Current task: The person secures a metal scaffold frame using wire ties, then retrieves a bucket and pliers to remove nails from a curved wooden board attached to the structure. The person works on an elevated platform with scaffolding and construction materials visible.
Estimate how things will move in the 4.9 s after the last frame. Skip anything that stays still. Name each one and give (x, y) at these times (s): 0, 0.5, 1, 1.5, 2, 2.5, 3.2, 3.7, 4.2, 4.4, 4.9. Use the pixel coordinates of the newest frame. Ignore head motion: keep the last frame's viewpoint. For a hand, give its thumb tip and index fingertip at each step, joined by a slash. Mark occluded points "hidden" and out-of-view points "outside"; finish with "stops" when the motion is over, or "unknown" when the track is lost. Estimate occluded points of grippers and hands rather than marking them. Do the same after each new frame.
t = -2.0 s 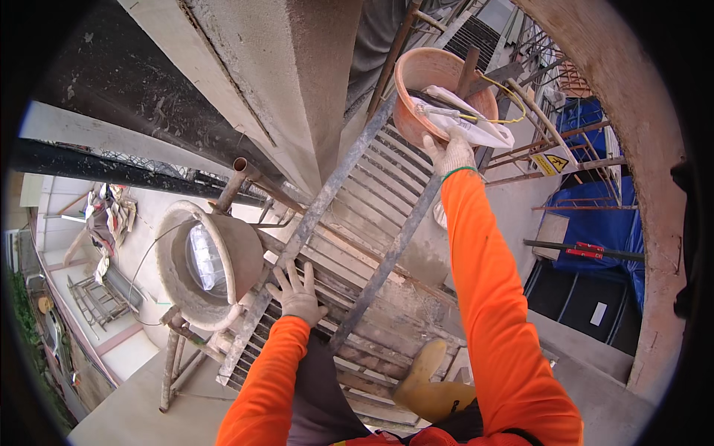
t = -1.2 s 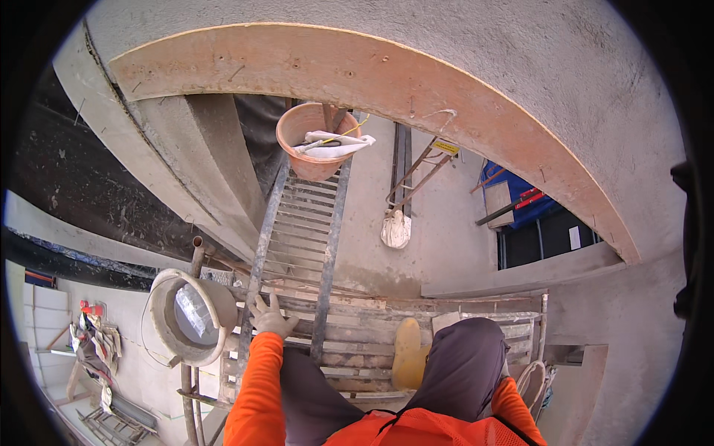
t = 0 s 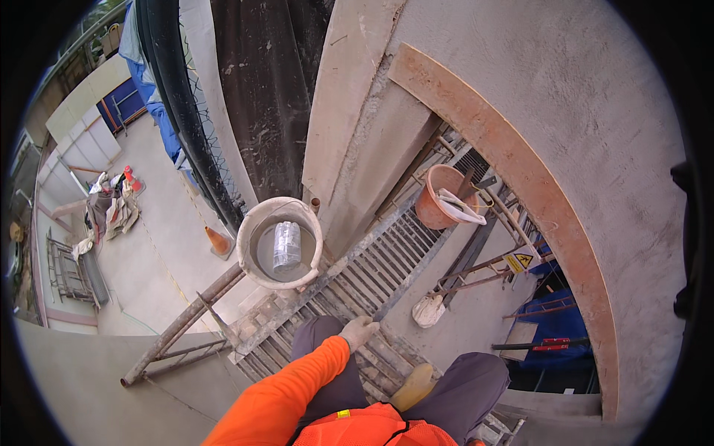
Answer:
left hand: (377, 324)/(372, 321) (381, 327)/(375, 323) (379, 325)/(369, 319) (369, 329)/(363, 324) (373, 330)/(369, 328) (375, 333)/(366, 325) (384, 336)/(372, 326) (388, 339)/(377, 330) stops
right hand: (461, 416)/(458, 414) (450, 429)/(446, 426) (467, 405)/(469, 400) (456, 311)/(459, 297) (392, 331)/(392, 324) (395, 334)/(397, 325) (396, 334)/(399, 326) (396, 334)/(399, 328) (398, 335)/(400, 328) (401, 336)/(402, 328) (436, 307)/(437, 299)

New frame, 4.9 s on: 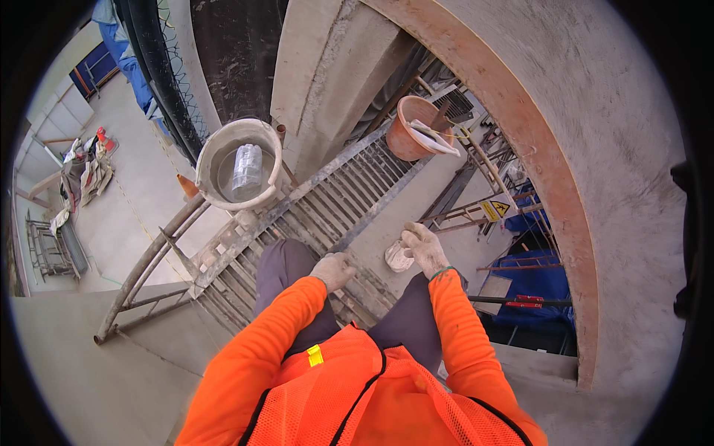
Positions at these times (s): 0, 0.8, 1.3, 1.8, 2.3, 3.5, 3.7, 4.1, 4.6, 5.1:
left hand: (351, 269)/(345, 259) (332, 260)/(313, 222) (328, 268)/(313, 229) (329, 267)/(312, 230) (327, 265)/(313, 230) (312, 285)/(278, 264) (308, 295)/(282, 268) (306, 295)/(278, 269) (314, 290)/(290, 257) (317, 291)/(287, 262)
right hand: (404, 235)/(405, 227) (411, 215)/(410, 219) (416, 183)/(403, 190) (428, 184)/(413, 188) (429, 183)/(416, 193) (395, 201)/(381, 210) (403, 206)/(384, 215) (397, 200)/(381, 203) (429, 203)/(414, 210) (424, 162)/(414, 167)

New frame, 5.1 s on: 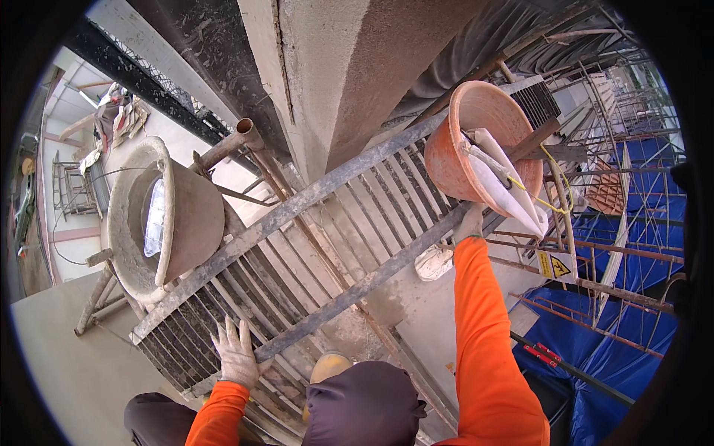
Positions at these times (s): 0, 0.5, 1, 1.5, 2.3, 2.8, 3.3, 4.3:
grey cement-stained water bucket: (163, 221) (163, 221) (163, 221) (163, 221) (164, 160) (302, 183) (344, 232) (351, 218)
left hand: (271, 362)/(239, 321) (272, 361)/(239, 319) (274, 358)/(243, 313) (238, 332)/(220, 300) (144, 244)/(155, 245) (273, 257)/(281, 250) (298, 280)/(297, 274) (287, 251)/(288, 242)
right hand: (482, 199)/(465, 198) (474, 194)/(464, 199) (453, 234)/(467, 228) (390, 270)/(388, 244) outside outside outside outside

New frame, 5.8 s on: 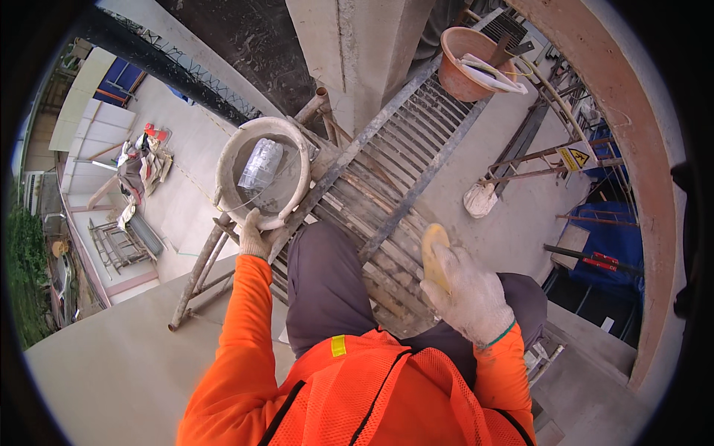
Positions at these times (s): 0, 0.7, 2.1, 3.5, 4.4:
wooden plastering float: hidden hidden (472, 326) (493, 353) (491, 351)
left hand: (253, 208)/(261, 212) (355, 231)/(357, 206) (343, 229)/(347, 205) (507, 261)/(516, 243) (473, 292)/(482, 270)
right hand: (428, 283)/(440, 246) (448, 245)/(466, 217) (443, 358)/(459, 359) (477, 360)/(475, 368) (476, 358)/(475, 365)

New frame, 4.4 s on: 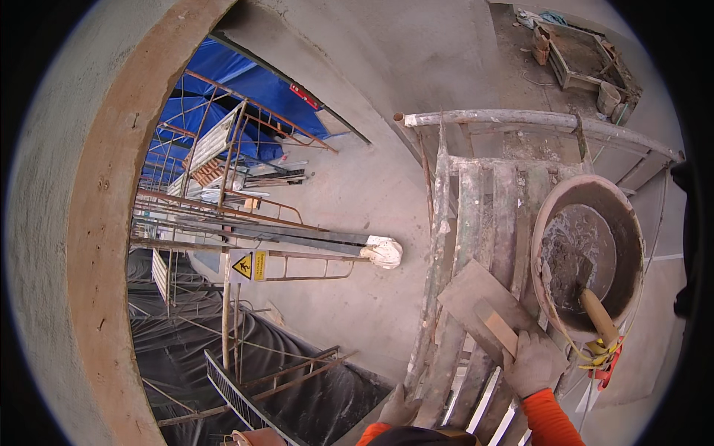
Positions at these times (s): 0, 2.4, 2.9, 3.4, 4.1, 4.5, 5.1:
wooden plastering float: (491, 318) (383, 185) (238, 215) (218, 161) (169, 136) (141, 249) (139, 261)
right hand: (508, 352)/(522, 336) (378, 182)/(408, 171) (242, 198)/(249, 200) (216, 157)/(226, 158) (172, 126)/(181, 123) (138, 247)/(154, 230) (138, 262)/(152, 249)

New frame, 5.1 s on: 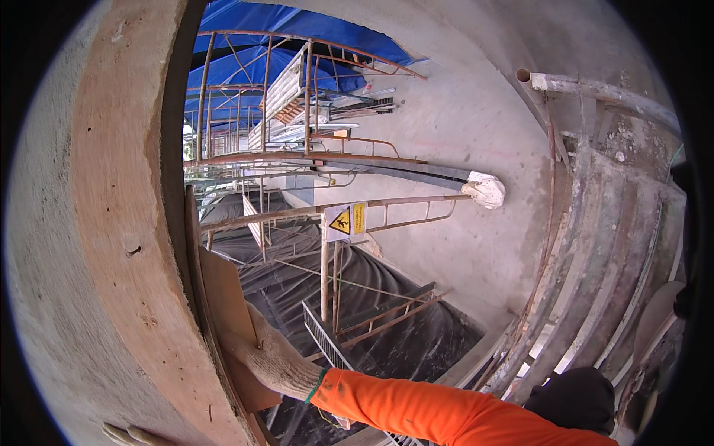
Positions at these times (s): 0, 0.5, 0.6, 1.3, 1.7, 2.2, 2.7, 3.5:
wooden plastering float: (225, 329) (211, 282) (211, 270) (220, 221) (225, 284) (247, 363) (242, 350) (276, 365)
right hand: (225, 339)/(235, 302) (208, 292)/(222, 243) (204, 275)/(220, 226) (218, 229)/(227, 178) (218, 273)/(222, 241) (245, 378)/(247, 341) (232, 351)/(239, 318) (270, 357)/(273, 346)

